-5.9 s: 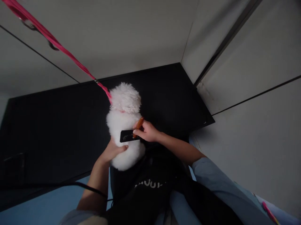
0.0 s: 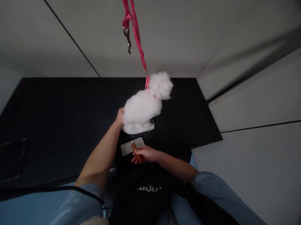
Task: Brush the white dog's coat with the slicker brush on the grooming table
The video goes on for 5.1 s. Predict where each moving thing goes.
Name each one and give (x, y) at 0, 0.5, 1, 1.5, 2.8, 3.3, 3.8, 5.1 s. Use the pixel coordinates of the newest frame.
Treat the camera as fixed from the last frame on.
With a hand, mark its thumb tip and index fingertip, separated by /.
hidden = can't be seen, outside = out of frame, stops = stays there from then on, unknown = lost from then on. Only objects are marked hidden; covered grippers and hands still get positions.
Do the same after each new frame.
slicker brush with wooden handle: hidden (137, 129) (133, 146) (138, 127) (142, 122) (138, 138) (134, 146) (141, 128)

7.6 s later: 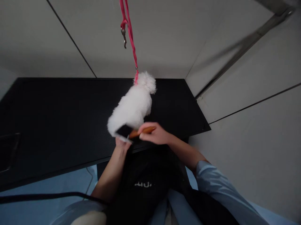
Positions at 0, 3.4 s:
slicker brush with wooden handle: (132, 134) (131, 124)
left hand: (120, 126)/(127, 123) (114, 113)/(122, 112)
right hand: (142, 127)/(143, 126) (133, 136)/(131, 138)

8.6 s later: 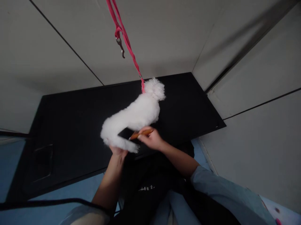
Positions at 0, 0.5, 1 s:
slicker brush with wooden handle: (133, 136) (151, 118) (141, 129)
right hand: (142, 132)/(144, 131) (148, 124)/(150, 125) (146, 125)/(148, 127)

